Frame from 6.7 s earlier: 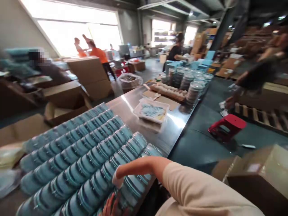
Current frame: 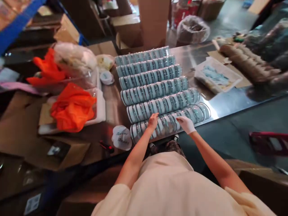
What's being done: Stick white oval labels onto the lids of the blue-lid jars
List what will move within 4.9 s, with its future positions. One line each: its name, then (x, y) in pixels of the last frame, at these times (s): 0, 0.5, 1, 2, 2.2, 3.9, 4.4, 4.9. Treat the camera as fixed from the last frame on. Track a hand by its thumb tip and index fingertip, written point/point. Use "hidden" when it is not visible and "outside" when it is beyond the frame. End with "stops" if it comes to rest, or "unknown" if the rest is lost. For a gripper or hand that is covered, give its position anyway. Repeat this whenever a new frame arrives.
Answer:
left hand: (157, 117)/(159, 113) (158, 128)/(156, 119) (159, 129)/(156, 119) (153, 134)/(150, 123) (151, 132)/(150, 122) (133, 128)/(131, 124) (132, 129)/(132, 124) (130, 132)/(128, 129)
right hand: (177, 120)/(175, 120) (158, 118)/(157, 117) unknown

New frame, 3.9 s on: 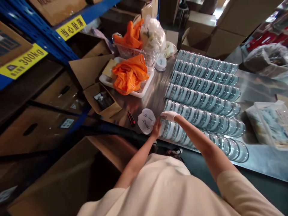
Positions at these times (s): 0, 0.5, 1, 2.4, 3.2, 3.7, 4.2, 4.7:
stack of white oval labels: (146, 122) (146, 122) (146, 122) (168, 144) (213, 174) (210, 155) (206, 150) (205, 150)
white oval label: hidden hidden hidden hidden (234, 185) (259, 168) (239, 157) hidden
left hand: (161, 122)/(159, 117) (160, 122)/(160, 118) (157, 123)/(154, 119) (175, 145)/(172, 142) (230, 173)/(226, 168) (222, 148)/(214, 145) (216, 144)/(210, 142) (215, 144)/(209, 142)

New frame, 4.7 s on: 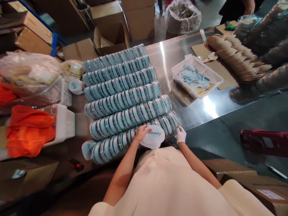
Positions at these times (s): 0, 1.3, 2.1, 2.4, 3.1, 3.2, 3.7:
stack of white oval labels: (153, 136) (147, 136) (148, 137) (147, 138) (144, 141) (142, 145) (138, 151)
white oval label: hidden hidden (149, 133) (148, 134) (147, 138) (146, 141) (180, 144)
left hand: (151, 129)/(150, 129) (142, 129)/(143, 128) (143, 130)/(143, 130) unknown
right hand: (178, 127)/(177, 126) (176, 122)/(177, 123) (169, 131)/(167, 130) (170, 136)/(168, 136) (166, 134)/(166, 132) (155, 137)/(157, 130) (186, 146)/(187, 145)

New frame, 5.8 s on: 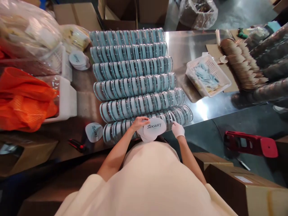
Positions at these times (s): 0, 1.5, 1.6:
stack of white oval labels: (152, 128) (143, 130) (143, 131)
left hand: (150, 121)/(149, 121) (143, 123)/(143, 122) (143, 122)/(143, 122)

